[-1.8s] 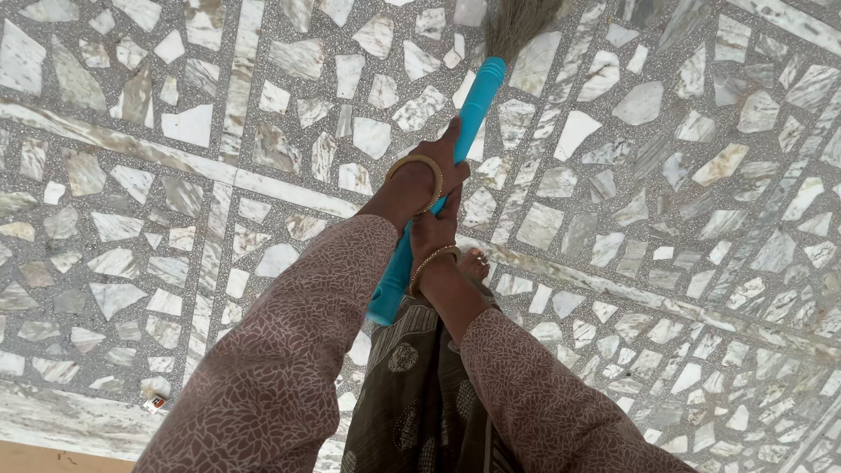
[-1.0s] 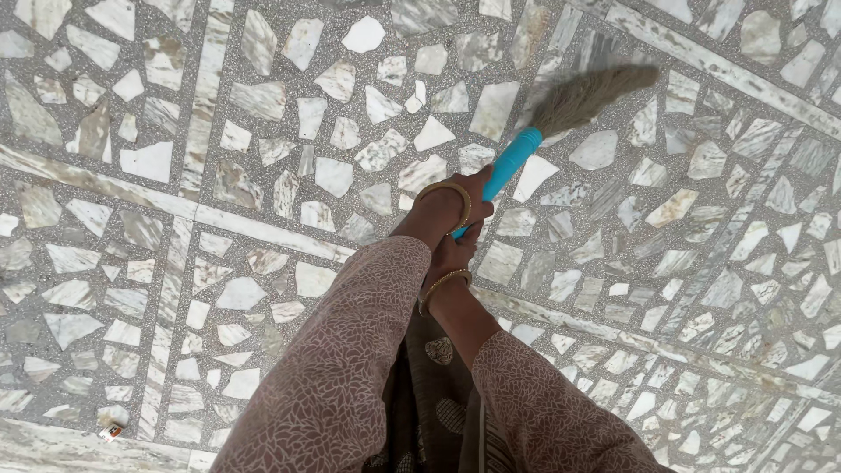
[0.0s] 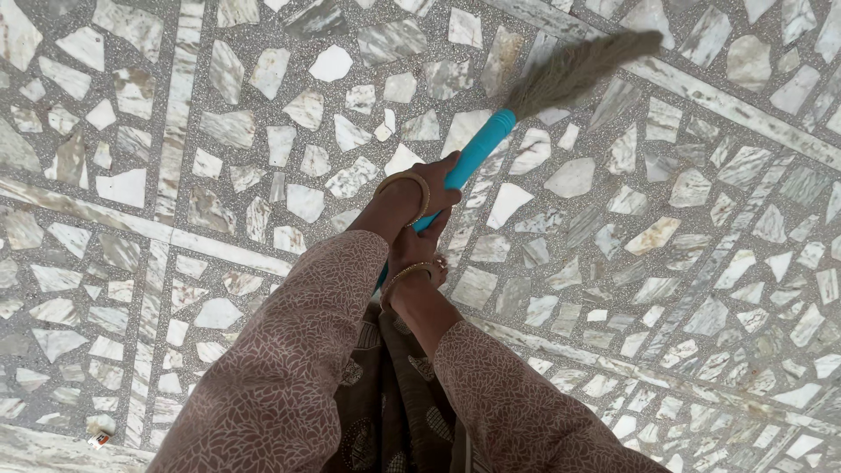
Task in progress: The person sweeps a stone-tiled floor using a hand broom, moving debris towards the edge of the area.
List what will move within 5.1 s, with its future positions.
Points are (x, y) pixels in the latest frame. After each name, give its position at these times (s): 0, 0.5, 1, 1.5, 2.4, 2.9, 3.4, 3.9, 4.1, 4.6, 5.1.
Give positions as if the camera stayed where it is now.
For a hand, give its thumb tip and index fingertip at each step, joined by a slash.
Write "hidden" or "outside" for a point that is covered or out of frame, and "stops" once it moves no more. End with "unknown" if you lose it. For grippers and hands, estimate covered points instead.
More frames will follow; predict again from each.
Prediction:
grass hand broom with turquoise handle: (489, 138) (531, 116) outside outside outside outside outside outside outside outside outside
left hand: (454, 197)/(454, 150) (485, 180)/(492, 136) (416, 72)/(393, 19) (457, 60)/(437, 16) (618, 6)/outside outside (711, 21)/outside outside outside outside outside
right hand: (400, 212)/(448, 204) (436, 189)/(474, 194) (361, 119)/(411, 83) (401, 91)/(450, 69) (551, 9)/(599, 21) (578, 25)/(618, 17) (666, 16)/(692, 35) outside outside outside outside

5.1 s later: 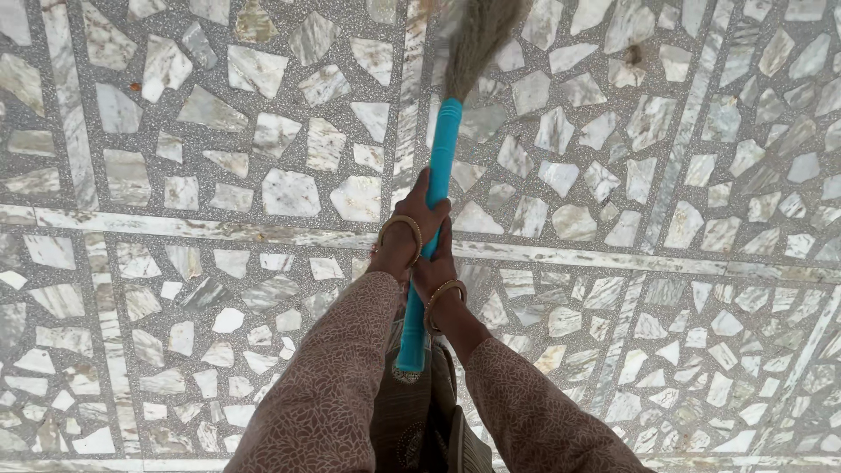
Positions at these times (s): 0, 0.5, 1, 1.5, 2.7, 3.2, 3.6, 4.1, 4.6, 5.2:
grass hand broom with turquoise handle: (445, 135) (339, 73) (411, 64) (541, 20) outside outside outside outside outside outside
left hand: (447, 208)/(427, 169) (363, 155)/(322, 119) (422, 133)/(392, 95) (529, 113)/(511, 65) (497, 53)/(465, 7) (528, 49)/(506, 15) outside outside outside outside
right hand: (408, 245)/(448, 213) (340, 227)/(374, 168) (392, 192)/(427, 157) (477, 134)/(523, 113) (460, 101)/(498, 70) (481, 85)/(522, 63) (445, 45)/(484, 9) (436, 29)/outside outside outside

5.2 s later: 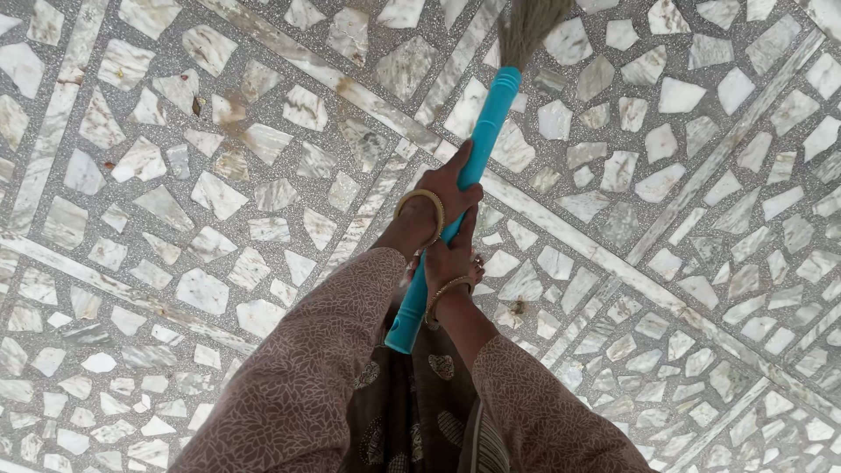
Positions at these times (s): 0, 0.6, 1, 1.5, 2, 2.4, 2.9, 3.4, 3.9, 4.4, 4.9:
grass hand broom with turquoise handle: (494, 110) (475, 85) (502, 108) (534, 111) (491, 70) (562, 108) (489, 49) (445, 30) (532, 26) (559, 36) outside
left hand: (476, 191)/(463, 139) (472, 154)/(452, 110) (492, 168)/(478, 128) (519, 182)/(499, 132) (496, 136)/(470, 95) (545, 172)/(526, 132) (498, 124)/(462, 89) (467, 91)/(429, 62) (542, 93)/(516, 59) (554, 113)/(528, 70) (487, 69)/(454, 41)
right hand: (425, 229)/(474, 198) (431, 200)/(471, 165) (446, 193)/(488, 167) (473, 225)/(515, 190) (471, 185)/(499, 137) (508, 210)/(550, 180) (480, 183)/(511, 125) (455, 151)/(476, 94) (510, 138)/(543, 96) (518, 175)/(552, 135) (469, 120)/(498, 68)

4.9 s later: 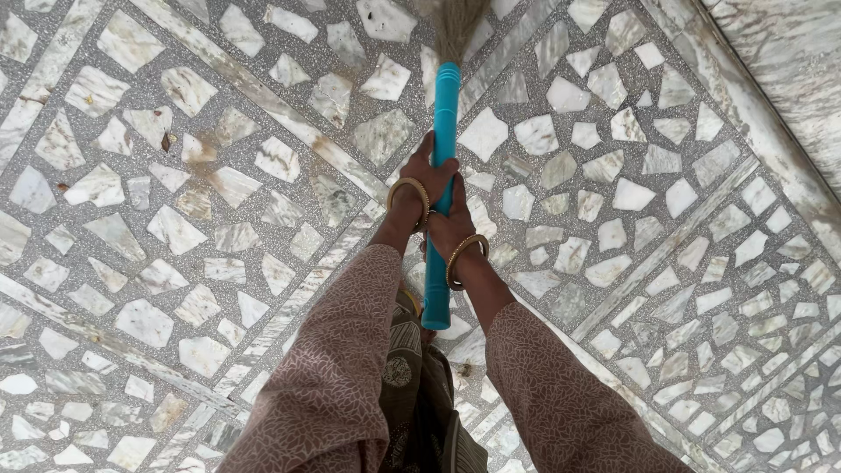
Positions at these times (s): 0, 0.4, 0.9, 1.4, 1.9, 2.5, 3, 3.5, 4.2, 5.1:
grass hand broom with turquoise handle: (447, 105) (514, 93) (554, 88) (624, 118) (592, 57) (483, 3) (488, 4) outside outside outside
left hand: (456, 166)/(430, 132) (500, 174)/(485, 129) (542, 147)/(528, 115) (600, 181)/(592, 135) (574, 124)/(556, 86) (491, 79)/(462, 46) (491, 79)/(470, 47) outside outside outside
right hand: (430, 218)/(465, 171) (457, 212)/(499, 176) (505, 163)/(534, 143) (549, 189)/(586, 181) (537, 142)/(564, 128) (456, 115)/(484, 74) (439, 102)/(479, 85) (390, 48)/(421, 9) outside outside

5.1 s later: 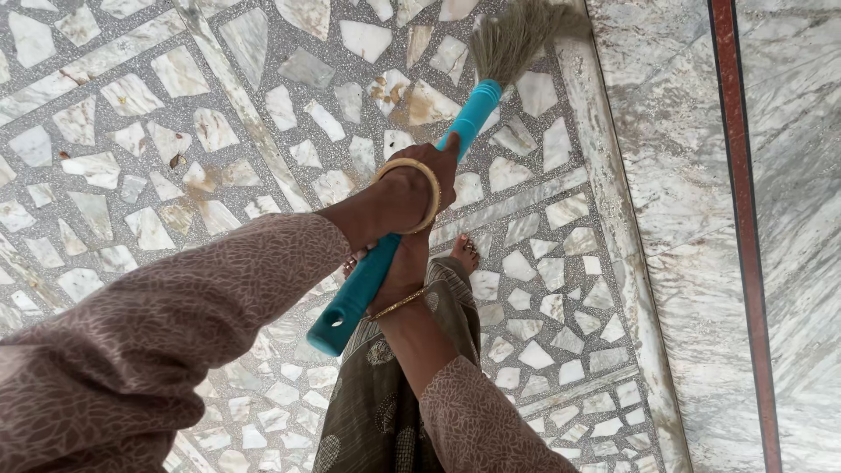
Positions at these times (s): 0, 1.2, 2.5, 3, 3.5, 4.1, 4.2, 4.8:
grass hand broom with turquoise handle: (473, 116) (352, 174) (309, 281) (286, 218) (238, 210) (267, 281) (246, 266) (196, 320)
left hand: (444, 192)/(442, 142) (361, 235)/(345, 198) (303, 337)/(306, 296) (279, 287)/(278, 237) (252, 275)/(239, 233) (266, 334)/(260, 291) (252, 323)/(246, 277) (182, 373)/(191, 327)
right hand: (414, 201)/(373, 218) (315, 282)/(352, 242) (231, 374)/(286, 345) (215, 330)/(274, 289) (205, 326)/(254, 280) (221, 373)/(269, 336) (208, 360)/(254, 319) (134, 400)/(192, 376)

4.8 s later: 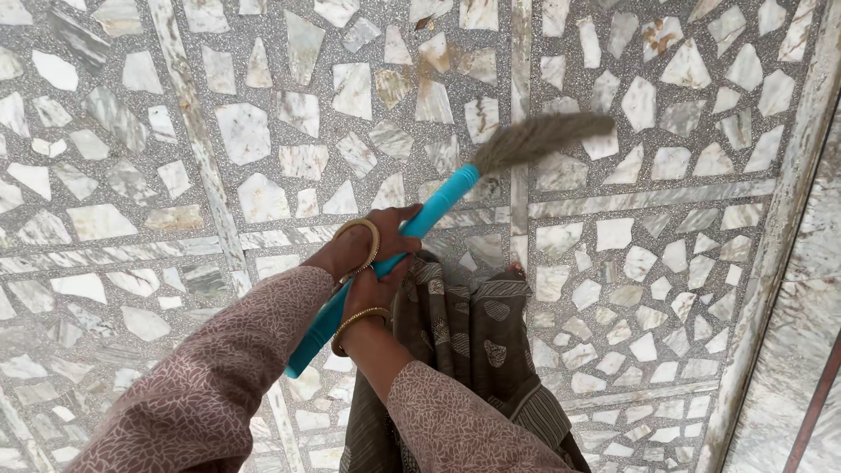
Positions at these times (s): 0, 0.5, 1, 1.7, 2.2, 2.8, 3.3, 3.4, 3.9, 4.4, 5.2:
grass hand broom with turquoise handle: (451, 193) (429, 239) (374, 62) outside outside (591, 12) outside outside outside outside outside
left hand: (414, 247)/(416, 203) (383, 291)/(396, 247) (350, 145)/(344, 93) (440, 56)/(426, 7) (495, 63)/(479, 26) (561, 77)/(551, 40) (664, 17)/outside (645, 37)/(634, 20) outside outside outside
right hand: (367, 258)/(416, 254) (336, 283)/(388, 286) (288, 181)/(350, 155) (384, 87)/(440, 58) (444, 71)/(493, 59) (511, 79)/(549, 82) (588, 34)/(616, 48) (585, 37)/(609, 59) outside outside outside

